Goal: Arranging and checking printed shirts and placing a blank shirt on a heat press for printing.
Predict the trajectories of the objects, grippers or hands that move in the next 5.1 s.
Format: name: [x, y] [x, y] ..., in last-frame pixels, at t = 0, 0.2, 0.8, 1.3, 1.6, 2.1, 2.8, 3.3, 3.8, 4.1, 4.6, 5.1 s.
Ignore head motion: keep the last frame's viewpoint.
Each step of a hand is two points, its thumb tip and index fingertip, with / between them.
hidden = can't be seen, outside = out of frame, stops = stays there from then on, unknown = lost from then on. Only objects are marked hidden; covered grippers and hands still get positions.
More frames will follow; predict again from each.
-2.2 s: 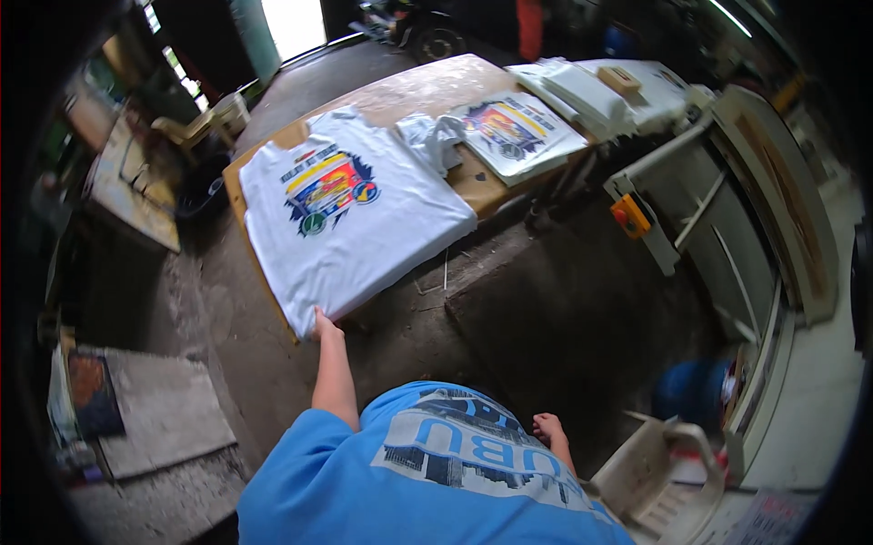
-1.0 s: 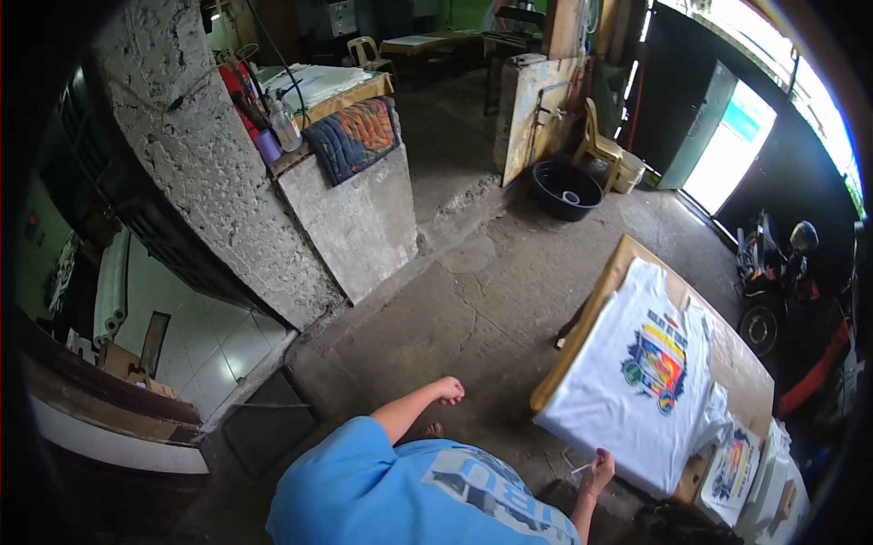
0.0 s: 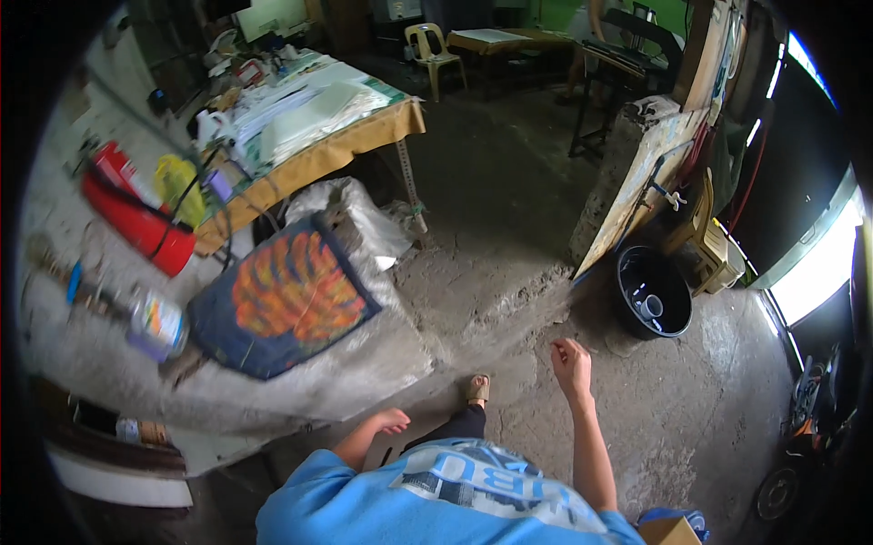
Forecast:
plain white sleeveless shirt: [488, 35] [488, 35] [488, 35] [488, 35] [488, 35] [488, 35] [479, 33] [479, 34] [477, 28] [476, 27] [467, 9] outside
left hand: [408, 421]/[408, 424] [429, 363]/[429, 363] [464, 157]/[463, 160] [428, 155]/[429, 157] [429, 109]/[428, 113] [436, 94]/[434, 99] [433, 54]/[431, 58] [448, 51]/[447, 54] [457, 45]/[457, 48] [471, 39]/[473, 42] [472, 12]/[474, 15] outside
right hand: [556, 343]/[557, 340] [545, 291]/[545, 288] [549, 173]/[548, 175] [495, 87]/[496, 90] [494, 69]/[497, 72] [491, 43]/[493, 44] [486, 52]/[487, 51] [490, 51]/[492, 52] [488, 44]/[491, 45] [490, 39]/[492, 41] [480, 31]/[479, 34] [450, 24]/[445, 30]

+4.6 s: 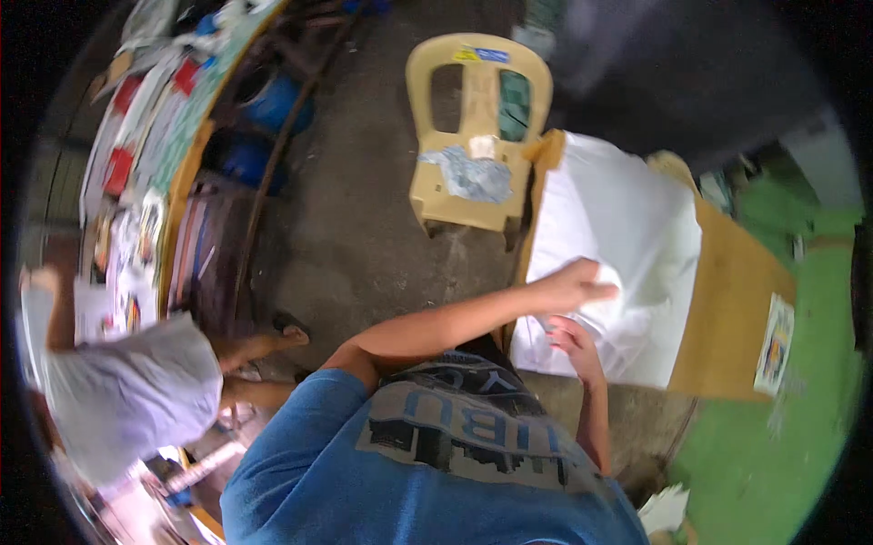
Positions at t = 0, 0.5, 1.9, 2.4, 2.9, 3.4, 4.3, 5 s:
plain white sleeveless shirt: [625, 252] [296, 409] [250, 543] [231, 544] [222, 542] [189, 538] [171, 497] [171, 494]
left hand: [613, 294]/[606, 302] [268, 482]/[289, 446] [244, 542]/[243, 538] outside [225, 539]/[221, 532] outside [174, 512]/[175, 510] [164, 494]/[165, 492]
right hand: [565, 330]/[558, 324] [503, 219]/[471, 220] [252, 531]/[247, 535] [225, 540]/[227, 544] outside [157, 522]/[161, 521] [152, 462]/[151, 458] [161, 486]/[163, 486]

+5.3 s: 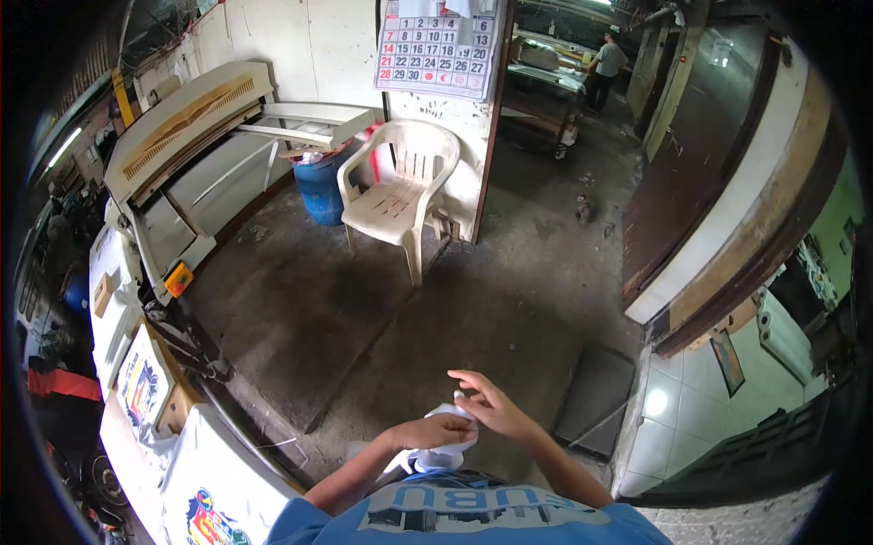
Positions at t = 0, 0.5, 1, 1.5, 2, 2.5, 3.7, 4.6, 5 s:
plain white sleeveless shirt: [436, 443] [451, 355] [389, 218] [429, 205] [416, 190] stops
left hand: [470, 432]/[471, 437] [395, 341]/[399, 337] [356, 153]/[353, 145] [452, 174]/[456, 169] [417, 186]/[421, 188] [365, 277]/[366, 278] [321, 373]/[323, 377] [367, 403]/[367, 407] [369, 389]/[371, 398]
right hand: [462, 395]/[453, 387] [460, 291]/[465, 288] [426, 138]/[423, 134] [481, 149]/[484, 147] [496, 347]/[498, 352] [470, 240]/[470, 243] [353, 259]/[353, 262] [335, 285]/[335, 288] [340, 297]/[340, 301]

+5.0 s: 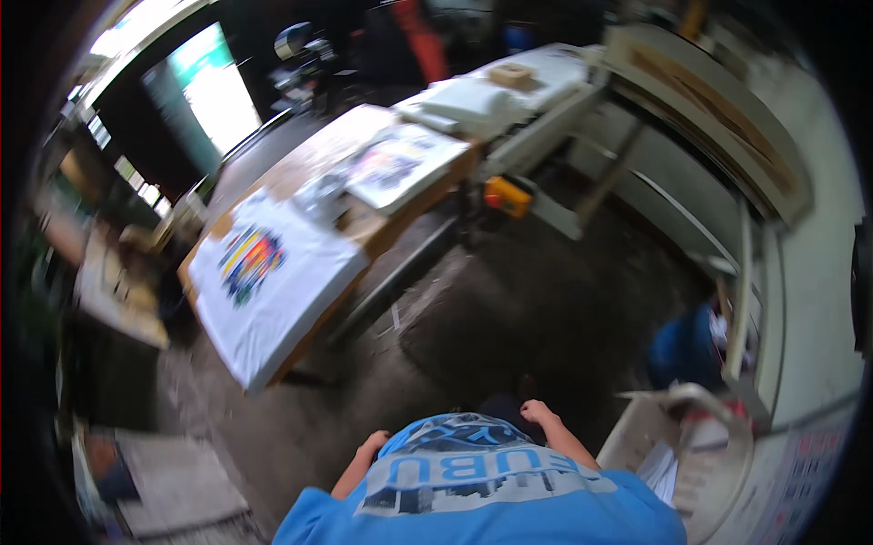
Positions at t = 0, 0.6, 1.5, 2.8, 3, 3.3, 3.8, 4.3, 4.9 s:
left hand: [396, 442]/[393, 438] [453, 400]/[462, 400] [477, 410]/[473, 404] [493, 398]/[489, 413] [490, 397]/[483, 410] [496, 385]/[488, 396] [522, 362]/[518, 364] [478, 309]/[478, 312] [412, 203]/[416, 192]
right hand: [521, 414]/[519, 411] [548, 416]/[542, 387] [496, 408]/[489, 406] [496, 418]/[496, 412] [501, 415]/[499, 410] [516, 405]/[514, 398] [555, 379]/[546, 379] [588, 219]/[586, 218] [572, 224]/[572, 231]

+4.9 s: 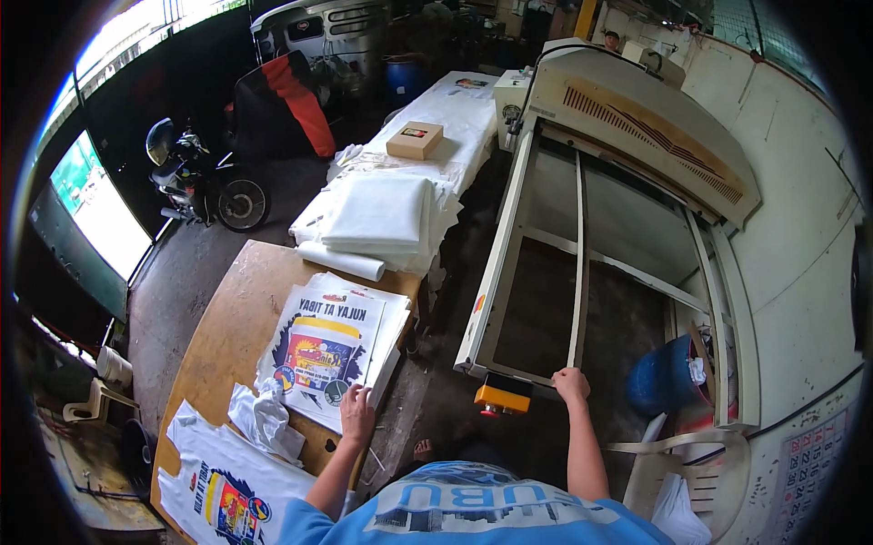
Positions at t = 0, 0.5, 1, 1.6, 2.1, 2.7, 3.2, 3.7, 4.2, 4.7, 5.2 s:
left hand: [369, 407]/[367, 392] [369, 412]/[348, 394] [358, 375]/[342, 358] [365, 374]/[348, 355] [342, 375]/[324, 360] [319, 409]/[298, 399] [317, 409]/[297, 398] [314, 407]/[295, 398] [324, 417]/[298, 413] unknown
right hand: [558, 375]/[558, 378] [564, 376]/[564, 378] [564, 381]/[563, 383] [566, 377]/[567, 381] [556, 376]/[555, 383] [558, 378]/[557, 383] [560, 372]/[559, 377] [559, 367]/[559, 372] [558, 365]/[558, 369] [557, 363]/[555, 368] [535, 406]/[533, 400]

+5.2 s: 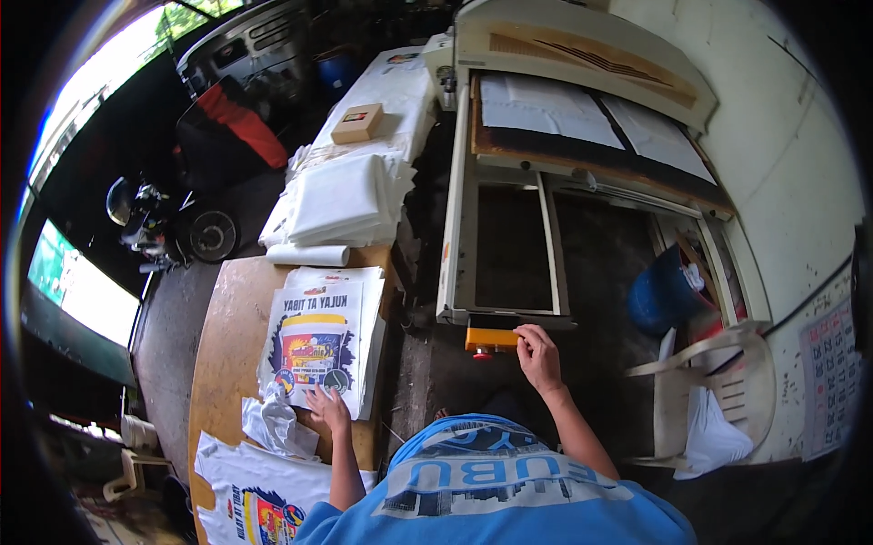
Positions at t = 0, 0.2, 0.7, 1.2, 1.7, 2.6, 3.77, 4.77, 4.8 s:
white printed sleeveless shirt: [546, 109] [546, 109] [546, 109] [593, 188] [596, 210] [529, 257] stops
white sleeveless shirt: [657, 138] [657, 138] [657, 138] [657, 138] [657, 138] [706, 218] [701, 289] [677, 280] [677, 280]
white transfer paper sheet: [539, 97] [539, 97] [539, 97] [539, 97] [587, 175] [565, 223] [565, 223] [546, 233] [544, 236]
left hand: [332, 391]/[314, 385] [350, 337]/[347, 332] [479, 218]/[475, 217] [473, 217]/[469, 216] [501, 249]/[492, 244] [442, 464]/[436, 458] [483, 281]/[478, 276] [485, 264]/[483, 265] [477, 274]/[476, 275]
right hand: [524, 338]/[520, 332] [564, 352]/[562, 347] [660, 428]/[659, 424] [647, 477]/[647, 474] [656, 427]/[657, 422] [676, 259]/[681, 261] [637, 340]/[642, 345] [658, 313]/[663, 307] [660, 308]/[664, 304]

